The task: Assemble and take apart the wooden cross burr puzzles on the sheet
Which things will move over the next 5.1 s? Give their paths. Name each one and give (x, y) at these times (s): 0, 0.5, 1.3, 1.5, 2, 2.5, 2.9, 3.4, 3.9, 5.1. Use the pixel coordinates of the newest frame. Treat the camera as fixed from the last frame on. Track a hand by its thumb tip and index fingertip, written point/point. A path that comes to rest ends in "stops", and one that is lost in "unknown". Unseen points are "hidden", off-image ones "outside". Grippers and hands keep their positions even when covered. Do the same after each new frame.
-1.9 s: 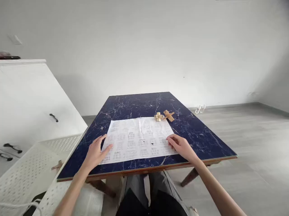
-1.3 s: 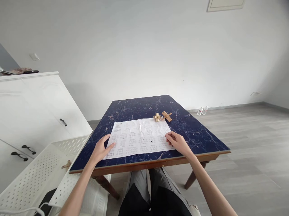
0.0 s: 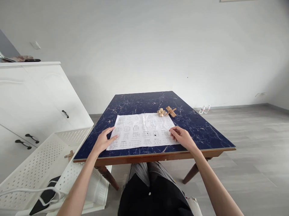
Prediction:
flat brown wooden puzzle piece with side notch: (171, 112) (171, 112) (168, 109) (170, 108) (147, 133) (149, 144) (151, 147) (151, 136) (144, 120) (144, 124)
flat brown wooden puzzle piece with slot: (172, 111) (172, 111) (169, 110) (171, 109) (146, 135) (147, 136) (147, 136) (149, 130) (147, 115) (143, 114)
flat brown wooden puzzle piece with side notch: (173, 111) (173, 111) (168, 112) (169, 111) (146, 132) (147, 140) (150, 138) (151, 131) (142, 115) (145, 115)
left hand: (118, 135)/(115, 128) (118, 135)/(115, 128) (118, 136)/(114, 129) (118, 136)/(114, 129) (140, 142)/(140, 125) (152, 157)/(149, 127) (152, 163)/(148, 128) (151, 148)/(150, 119) (148, 126)/(144, 108) (146, 126)/(143, 111)
right hand: (170, 129)/(170, 134) (169, 130)/(170, 135) (169, 115)/(171, 111) (171, 111)/(174, 111) (152, 129)/(159, 139) (156, 138)/(161, 147) (158, 139)/(156, 141) (157, 134)/(154, 134) (148, 119)/(146, 120) (149, 118)/(152, 124)

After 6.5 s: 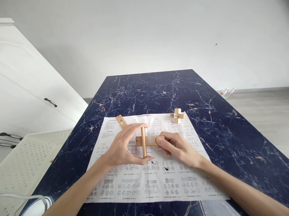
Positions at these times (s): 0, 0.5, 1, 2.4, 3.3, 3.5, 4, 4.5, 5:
flat brown wooden puzzle piece with slot: (144, 142) (111, 128) (112, 129) (104, 131) stops
flat brown wooden puzzle piece with side notch: (150, 141) (139, 126) (125, 120) (114, 122) stops
pale notched wooden block: (177, 116) (177, 116) (177, 116) (166, 120) (145, 143) (145, 141) (146, 144) (147, 142) (148, 148)
pale notched wooden block: (180, 116) (180, 116) (180, 116) (169, 119) (150, 142) (150, 138) (152, 141) (151, 138) (153, 145)
pale notched wooden block marked 3: (174, 116) (174, 116) (174, 116) (163, 119) (142, 144) (140, 140) (142, 139) (142, 137) (144, 141)
left hand: (153, 159)/(150, 128) (120, 137)/(110, 118) (123, 134)/(112, 116) (141, 132)/(139, 118) (152, 162)/(151, 130) (151, 156)/(149, 128) (151, 160)/(154, 130) (152, 154)/(151, 129) (147, 164)/(157, 136)
right hand: (155, 140)/(165, 153) (144, 124)/(147, 137) (131, 123)/(130, 125) (170, 121)/(170, 120) (152, 145)/(151, 142) (152, 142)/(150, 136) (148, 146)/(149, 153) (147, 146)/(151, 151) (150, 154)/(151, 164)

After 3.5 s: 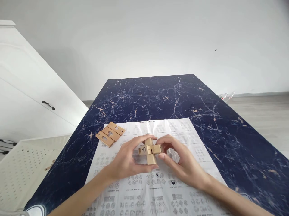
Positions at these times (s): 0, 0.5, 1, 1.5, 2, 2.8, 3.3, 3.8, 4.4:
pale notched wooden block: (150, 152) (152, 155) (152, 152) (155, 160) (155, 161) (154, 146) (154, 145) (151, 150) (152, 151)
pale notched wooden block: (155, 149) (158, 153) (157, 148) (161, 157) (161, 157) (157, 140) (155, 142) (152, 146) (152, 148)
pale notched wooden block marked 3: (144, 150) (147, 149) (147, 146) (150, 152) (151, 151) (152, 144) (153, 143) (151, 147) (152, 149)
left hand: (158, 170)/(155, 138) (159, 177)/(161, 140) (160, 168)/(158, 139) (157, 184)/(165, 148) (157, 179)/(164, 150) (158, 158)/(155, 135) (158, 164)/(159, 139) (159, 168)/(156, 138) (161, 170)/(158, 140)
right hand: (159, 154)/(157, 147) (154, 159)/(156, 165) (154, 158)/(157, 163) (158, 169)/(159, 181) (157, 173)/(157, 183) (158, 150)/(159, 156) (161, 152)/(160, 148) (161, 154)/(159, 149) (161, 154)/(161, 150)

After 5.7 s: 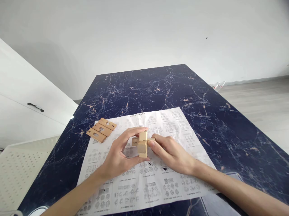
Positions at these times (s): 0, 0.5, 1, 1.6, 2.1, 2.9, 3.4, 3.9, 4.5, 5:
pale notched wooden block: (143, 145) (143, 144) (139, 140) (122, 121) (112, 123) (111, 129) stops
pale notched wooden block: (142, 148) (142, 146) (149, 141) (155, 132) (152, 135) (151, 135) (143, 135) (133, 134) (119, 130) (101, 156)
pale notched wooden block marked 3: (140, 142) (140, 143) (142, 140) (127, 141) (129, 167) hidden (145, 155) (142, 166) (140, 152) (109, 152)
left hand: (151, 160)/(146, 132) (151, 159)/(146, 131) (147, 154)/(141, 127) (128, 129)/(118, 113) (119, 126)/(112, 120) (145, 146)/(146, 127) (149, 137)/(149, 142) (135, 121)/(138, 134) (120, 120)/(119, 121) (71, 173)/(71, 164)
right hand: (147, 142)/(158, 153) (147, 141)/(159, 153) (151, 135)/(164, 148) (157, 130)/(163, 146) (155, 132)/(164, 147) (156, 132)/(166, 150) (150, 139)/(163, 149) (152, 159)/(150, 156) (144, 132)/(151, 138) (122, 138)/(123, 130)

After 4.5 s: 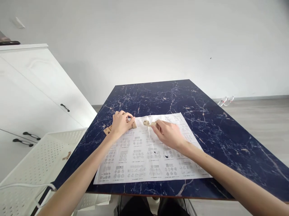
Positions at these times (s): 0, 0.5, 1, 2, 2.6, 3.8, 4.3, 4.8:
flat brown wooden puzzle piece with slot: (107, 131) (107, 131) (107, 131) (107, 131) (107, 131) (107, 131) (107, 131) (105, 139)
pale notched wooden block: (134, 124) (123, 135) stops
pale notched wooden block marked 3: (150, 124) (131, 129) (125, 138) stops
left hand: (134, 118)/(133, 119) (101, 148)/(100, 143) (109, 148)/(103, 137) (129, 127)/(127, 121) (122, 137)/(113, 124) (118, 144)/(108, 127) (110, 149)/(99, 133) (113, 147)/(103, 131)
right hand: (152, 127)/(157, 133) (134, 132)/(135, 126) (187, 155)/(182, 150) (198, 160)/(193, 157) (198, 159)/(194, 157) (201, 159)/(195, 157) stops

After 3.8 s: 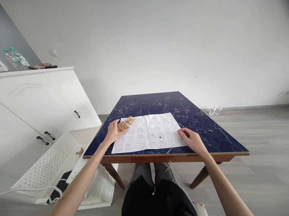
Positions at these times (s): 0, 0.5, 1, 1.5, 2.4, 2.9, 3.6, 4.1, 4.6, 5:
flat brown wooden puzzle piece with side notch: (121, 127) (121, 127) (121, 127) (121, 127) (122, 127) (155, 134) (153, 137) stops
flat brown wooden puzzle piece with slot: (119, 128) (119, 128) (117, 129) (117, 129) (119, 128) (152, 135) (145, 137) (139, 134) (143, 127) (149, 126)
flat brown wooden puzzle piece with side notch: (125, 125) (125, 125) (125, 125) (125, 125) (124, 126) (158, 134) stops
left hand: (127, 130)/(120, 120) (122, 133)/(114, 123) (124, 131)/(116, 122) (125, 131)/(117, 122) (127, 129)/(121, 121) (163, 141)/(157, 126) (152, 143)/(147, 129) (140, 138)/(141, 136) (143, 129)/(145, 128) (150, 130)/(151, 125)
right hand: (180, 132)/(178, 134) (180, 132)/(178, 133) (180, 132)/(178, 133) (181, 132)/(179, 133) (180, 131)/(178, 133) (180, 131)/(178, 133) (158, 136)/(157, 133) (160, 138)/(160, 136) (158, 136)/(158, 133) (161, 138)/(157, 134)

